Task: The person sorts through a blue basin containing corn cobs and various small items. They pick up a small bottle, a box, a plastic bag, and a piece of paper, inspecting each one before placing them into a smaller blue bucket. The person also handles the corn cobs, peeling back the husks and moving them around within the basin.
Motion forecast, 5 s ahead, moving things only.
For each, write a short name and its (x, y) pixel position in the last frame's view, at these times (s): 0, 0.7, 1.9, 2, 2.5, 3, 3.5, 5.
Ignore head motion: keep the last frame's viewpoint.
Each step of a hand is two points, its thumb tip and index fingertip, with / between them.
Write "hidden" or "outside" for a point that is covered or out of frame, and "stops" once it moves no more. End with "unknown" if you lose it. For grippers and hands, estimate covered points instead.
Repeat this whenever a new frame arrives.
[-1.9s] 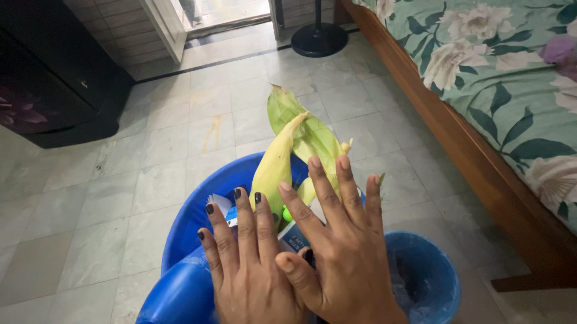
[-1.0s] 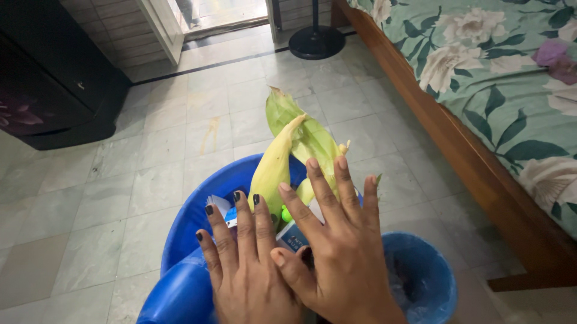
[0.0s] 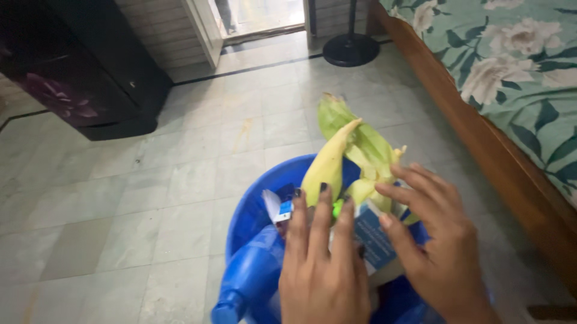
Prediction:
blue plastic bottle: (253, 270) (243, 263) (292, 221) (322, 213) outside (466, 234) (447, 276) hidden
white and blue multivitamin box: (373, 238) (373, 238) (373, 238) (373, 238) (373, 238) (373, 238) (373, 238) (352, 236)
left hand: (358, 248)/(347, 200) (258, 283)/(229, 243) (275, 241)/(251, 190) (299, 238)/(250, 188) (444, 247)/(409, 188) (425, 251)/(402, 205) (422, 253)/(402, 212) (339, 282)/(308, 221)
right hand: (385, 215)/(381, 184) (272, 288)/(244, 246) (279, 238)/(294, 186) (289, 234)/(327, 163) outside (454, 231)/(494, 214) (444, 268)/(464, 254) (344, 245)/(354, 190)

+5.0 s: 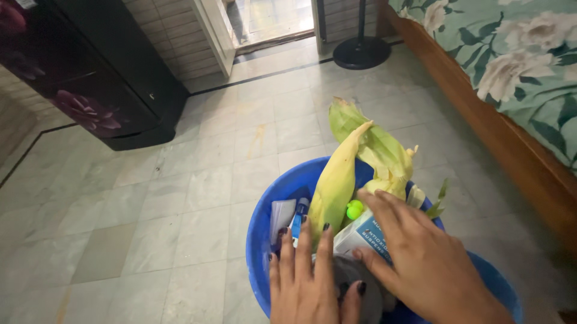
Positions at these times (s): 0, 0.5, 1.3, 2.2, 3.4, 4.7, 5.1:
white and blue multivitamin box: (368, 238) (367, 256) outside (460, 274) (450, 256) stops
round grey lid: (352, 286) (352, 286) (352, 286) (352, 286) (352, 286) (352, 286) (328, 278)
left hand: (356, 286)/(324, 225) (368, 292)/(324, 238) outside (459, 297)/(447, 262) (530, 285)/(529, 259) (315, 287)/(306, 239) (323, 296)/(314, 239)
right hand: (360, 248)/(368, 194) (360, 271)/(372, 220) outside (466, 285)/(469, 259) (454, 224)/(478, 203) (357, 312)/(338, 257) (343, 284)/(333, 243)

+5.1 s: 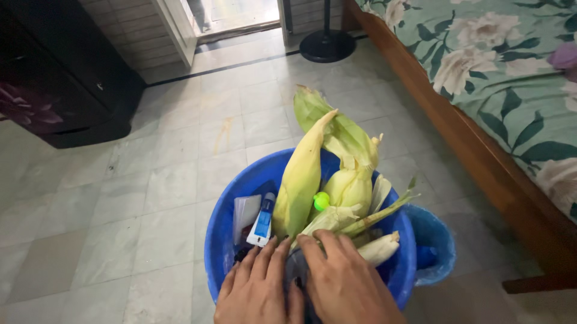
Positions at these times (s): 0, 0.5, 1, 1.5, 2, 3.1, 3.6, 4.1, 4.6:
round grey lid: (297, 270) (309, 270) (316, 240) (354, 218) (366, 217) (440, 218) (408, 237) hidden hidden
left hand: (294, 289)/(283, 232) (301, 286)/(281, 230) (290, 245)/(295, 226) (369, 265)/(374, 258) (395, 253)/(360, 204) (428, 238)/(407, 211) (419, 260)/(410, 233) (476, 217)/(478, 175) (383, 208)/(395, 165)
right hand: (313, 274)/(302, 234) (334, 253)/(316, 234) (341, 236)/(341, 202) (378, 229)/(373, 187) (384, 230)/(386, 194) (452, 218)/(457, 206) (427, 247)/(432, 235) (454, 185)/(457, 167) (376, 178)/(385, 145)

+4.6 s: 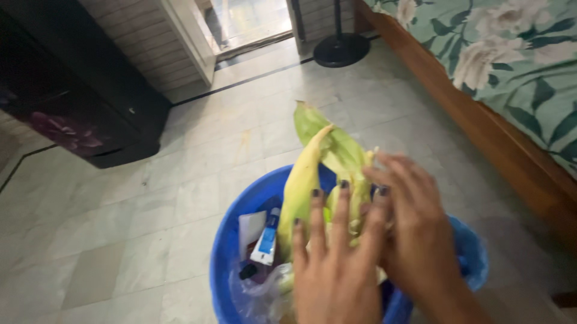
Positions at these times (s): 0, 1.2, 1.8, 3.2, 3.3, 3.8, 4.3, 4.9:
small blue and white tube: (267, 240) hidden hidden (238, 231) (238, 233) (241, 234) (243, 238) (253, 236)
small white tube cap: hidden hidden hidden (218, 243) (217, 244) (224, 240) (229, 245) (237, 242)
left hand: (371, 239)/(380, 194) (236, 253)/(224, 221) (238, 259)/(232, 222) (216, 244)/(218, 238) (215, 246)/(216, 240) (218, 250)/(218, 233) (225, 241)/(227, 245) (227, 236)/(237, 259)
right hand: (363, 206)/(370, 172) (261, 256)/(249, 238) (261, 239)/(263, 233) (245, 237)/(230, 221) (242, 246)/(230, 226) (247, 242)/(235, 224) (244, 247)/(236, 233) (256, 237)/(236, 228)

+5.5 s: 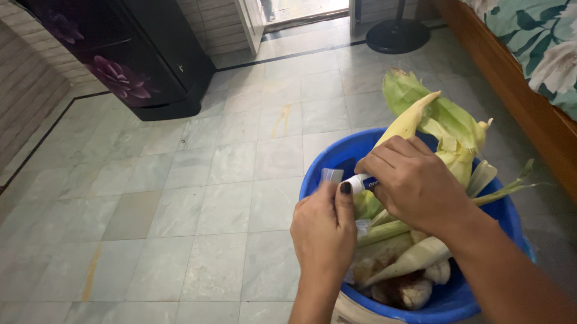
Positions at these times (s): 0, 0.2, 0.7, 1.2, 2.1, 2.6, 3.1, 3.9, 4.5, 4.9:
small blue and white tube: (370, 182) (371, 181) (369, 177) (356, 179) (365, 173) (364, 176) (362, 180) (362, 182) (362, 185) (359, 186)
small white tube cap: (353, 184) (349, 184) (340, 190) (333, 184) (333, 186) (339, 183) (344, 186) (349, 185) (348, 187) (344, 188)
left hand: (345, 188)/(344, 195) (352, 195)/(343, 168) (329, 183)/(339, 204) (330, 184)/(334, 187) (331, 188)/(333, 182) (331, 194)/(335, 172) (337, 199)/(341, 178) (343, 197)/(350, 172) (341, 189)/(335, 179) (345, 189)/(336, 185)
right hand: (374, 184)/(363, 171) (373, 184)/(363, 169) (382, 179)/(366, 165) (382, 179)/(356, 166) (388, 170)/(360, 159) (373, 185)/(358, 164) (372, 186)/(358, 171) (374, 180)/(361, 171) (370, 184)/(361, 175) (369, 185)/(358, 176)

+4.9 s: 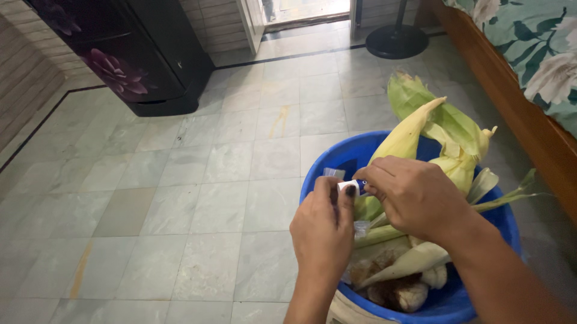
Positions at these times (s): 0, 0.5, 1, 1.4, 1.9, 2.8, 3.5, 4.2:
small blue and white tube: (362, 186) (363, 186) (361, 183) (355, 190) (351, 197) (352, 191) (380, 173) outside
small white tube cap: (347, 188) (349, 186) (345, 184) (342, 191) (338, 196) (336, 190) (367, 170) (565, 182)
left hand: (348, 189)/(338, 185) (344, 185)/(338, 185) (339, 191)/(335, 171) (338, 195)/(339, 187) (339, 192)/(337, 191) (331, 200)/(326, 173) (338, 199)/(333, 169) outside
right hand: (372, 185)/(361, 177) (370, 184)/(361, 174) (366, 184)/(360, 175) (367, 196)/(358, 184) (361, 202)/(354, 191) (360, 197)/(362, 189) (393, 188)/(388, 171) outside

